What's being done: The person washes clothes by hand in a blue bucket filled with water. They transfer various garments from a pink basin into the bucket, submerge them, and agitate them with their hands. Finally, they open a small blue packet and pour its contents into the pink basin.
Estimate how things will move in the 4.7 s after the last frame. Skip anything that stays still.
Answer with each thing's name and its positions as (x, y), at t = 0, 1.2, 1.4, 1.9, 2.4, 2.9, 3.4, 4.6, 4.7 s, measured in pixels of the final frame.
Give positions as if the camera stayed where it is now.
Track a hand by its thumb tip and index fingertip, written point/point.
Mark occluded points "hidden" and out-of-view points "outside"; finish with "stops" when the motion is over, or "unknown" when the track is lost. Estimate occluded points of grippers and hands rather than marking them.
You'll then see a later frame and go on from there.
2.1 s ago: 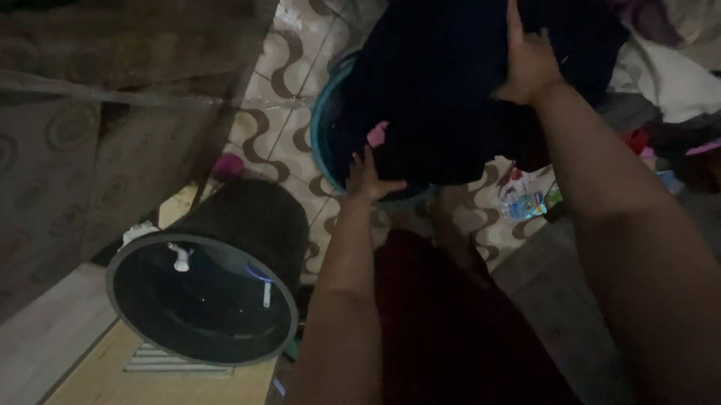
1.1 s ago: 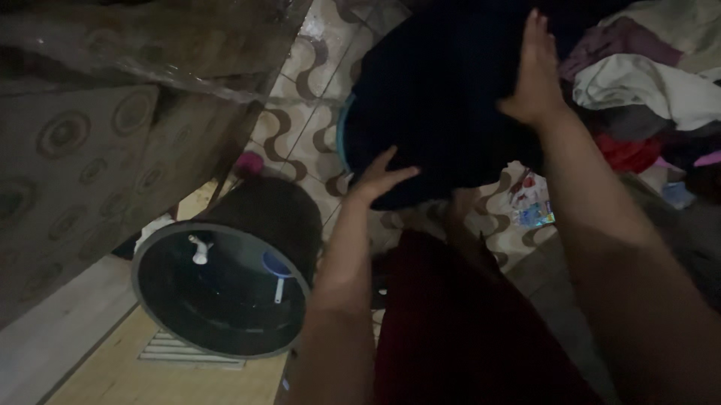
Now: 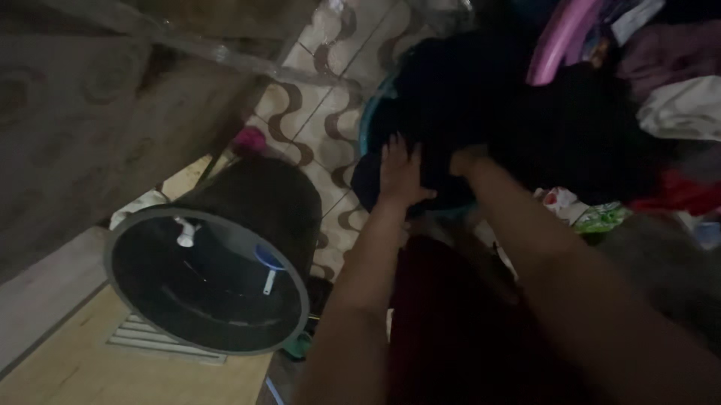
large dark navy garment: (462, 118) (490, 101) (495, 103) (473, 108) (448, 103) (436, 120) (420, 138) (401, 76) (401, 76)
bundle of white, cream and mauve clothes: (682, 90) (682, 90) (682, 90) (682, 90) (682, 90) (682, 90) (682, 90) (719, 100) (702, 103)
left hand: (431, 193)/(414, 141) (424, 111)/(412, 91) (443, 114)/(431, 90) (386, 116)/(392, 119) (377, 140)/(371, 141) (386, 119)/(351, 101) (364, 132)/(353, 120) (568, 140)/(579, 102) (599, 149)/(625, 113)
right hand: (442, 160)/(455, 142) (559, 131)/(600, 54) (563, 127)/(572, 98) (468, 148)/(479, 119) (516, 102)/(539, 73) (429, 155)/(432, 99) (418, 127)/(421, 118) (636, 130)/outside (660, 117)/outside

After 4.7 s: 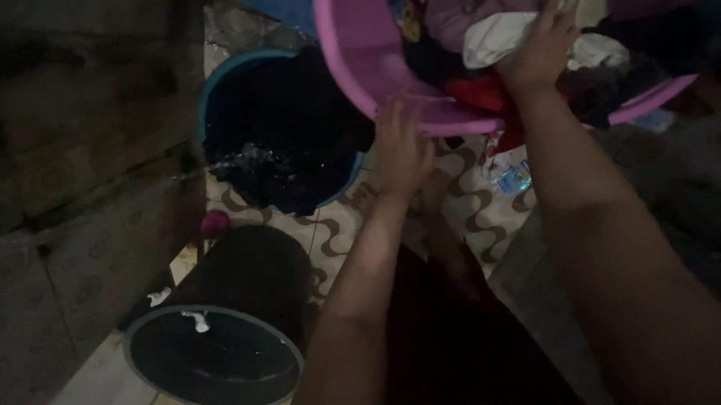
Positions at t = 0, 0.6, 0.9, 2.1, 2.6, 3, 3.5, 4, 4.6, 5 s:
bundle of white, cream and mauve clothes: (524, 36) (375, 151) (248, 178) (338, 146) (300, 174) stops
small black and red-and-white clothes: (493, 150) (493, 150) (493, 150) (493, 150) (493, 150) (493, 150) (510, 153) (473, 186) (354, 244) (255, 207)
left hand: (421, 137)/(416, 102) (385, 177)/(349, 131) (278, 226)/(241, 199) (318, 174)/(300, 161) (349, 179)/(329, 171) (447, 165)/(443, 152) (459, 130)/(456, 120) (463, 191)/(461, 181) (312, 278)/(311, 263) (253, 248)/(234, 228)
right hand: (503, 61)/(546, 3) (394, 196)/(393, 176) (282, 194)/(285, 138) (346, 164)/(350, 160) (375, 204)/(371, 187) (482, 179)/(486, 168) (487, 162)/(489, 152) (483, 172)/(466, 170) (388, 237)/(378, 207) (304, 211)/(299, 188)

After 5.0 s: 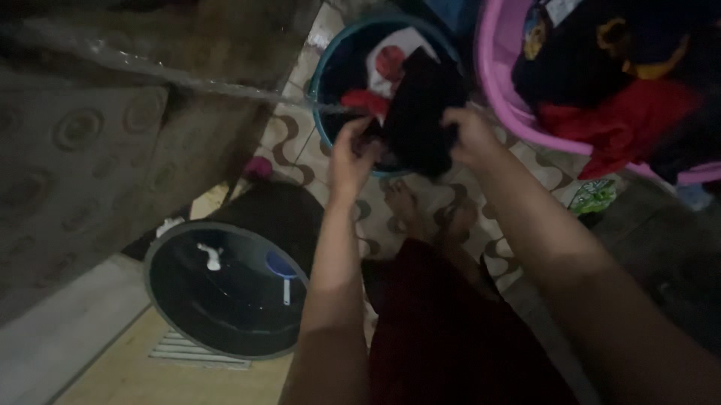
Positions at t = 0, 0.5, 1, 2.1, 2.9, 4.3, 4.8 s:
small black and red-and-white clothes: (408, 99) (404, 101) (416, 98) (372, 93) (372, 93) hidden hidden
bundle of red, navy and orange clothes: (631, 84) (631, 84) (631, 84) (617, 67) (589, 113) (380, 113) (376, 117)
left hand: (377, 147)/(368, 120) (399, 150)/(385, 103) (400, 145)/(400, 111) (568, 104)/(577, 59) (541, 93)/(537, 100) (391, 153)/(377, 160) (391, 162)/(378, 158)
right hand: (439, 126)/(434, 107) (421, 142)/(426, 105) (421, 116)/(430, 100) (609, 103)/(629, 63) (629, 161)/(640, 142) (405, 161)/(415, 140) (401, 151)/(412, 145)

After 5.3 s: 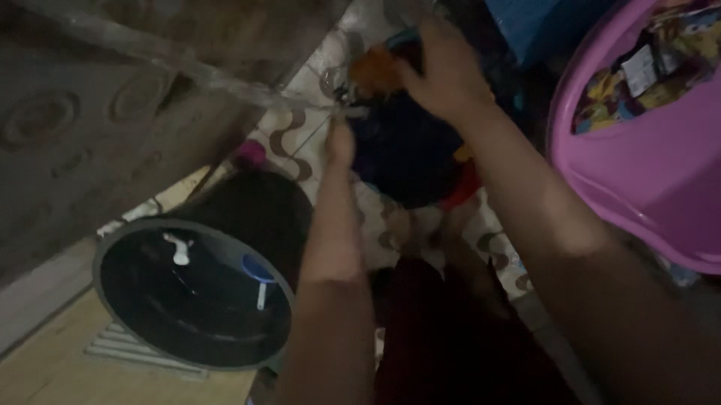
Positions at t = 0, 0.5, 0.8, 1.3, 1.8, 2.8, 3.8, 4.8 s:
bundle of red, navy and orange clothes: (411, 135) (444, 132) (445, 131) (437, 131) (434, 128) (420, 97) stops
colorful cartoon-print cloth: (642, 79) (642, 79) (642, 79) (642, 79) (642, 79) (639, 69) (394, 171) (374, 153)
strip of silver sachets: (640, 70) (640, 70) (640, 70) (640, 70) (640, 70) (582, 97) (552, 14) outside
left hand: (338, 114)/(335, 113) (435, 162)/(411, 127) (417, 120)/(396, 94) (399, 134)/(385, 111) (415, 100)/(405, 69) (587, 120)/(599, 66) (369, 168)/(365, 131) (401, 159)/(395, 137)
right hand: (401, 69)/(415, 39) (433, 152)/(424, 123) (414, 92)/(425, 89) (451, 114)/(474, 83) (441, 77)/(452, 47) (596, 113)/(607, 107) (658, 29)/(595, 67) (404, 136)/(426, 106)

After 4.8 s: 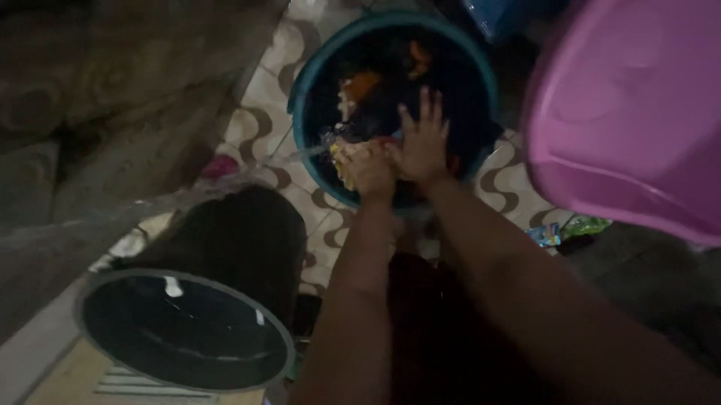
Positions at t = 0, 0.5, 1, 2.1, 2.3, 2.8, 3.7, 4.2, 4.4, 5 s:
pink plastic baby tub: (636, 113) (652, 101) (636, 77) (636, 10) (692, 10) (649, 91) stops
round brown cloth hat: hidden outside outside outside outside outside outside outside (674, 253) (415, 175)
left hand: (391, 165)/(380, 142) (476, 173)/(427, 130) (544, 80)/(528, 40) (673, 172)/(706, 128) outside outside outside outside (581, 321)/(594, 276) (412, 210)/(375, 137)
right hand: (385, 145)/(402, 107) (579, 187)/(589, 181) (610, 174)/(606, 169) (619, 185)/(606, 177) outside/(712, 205) outside outside outside (720, 266)/(699, 218) (425, 209)/(433, 131)

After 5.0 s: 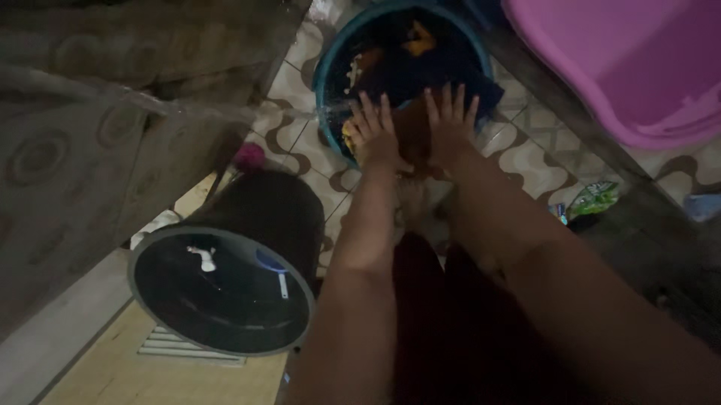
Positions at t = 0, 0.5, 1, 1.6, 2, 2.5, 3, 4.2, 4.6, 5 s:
pink plastic baby tub: (631, 56) (631, 56) (631, 56) (631, 56) (676, 9) outside outside outside stops
colorful cartoon-print cloth: (351, 135) (351, 135) (363, 133) (369, 122) stops
left hand: (412, 167)/(379, 97) (406, 135)/(400, 118) (351, 140)/(341, 130) (346, 90)/(349, 84) (431, 78)/(419, 63) outside (555, 3)/outside outside (530, 3)/(494, 2) (540, 9)/outside
right hand: (423, 165)/(431, 90) (440, 134)/(448, 104) (348, 104)/(345, 104) (396, 101)/(391, 88) (640, 85)/(603, 67) (628, 95)/(622, 87) outside/(686, 0) outside outside outside

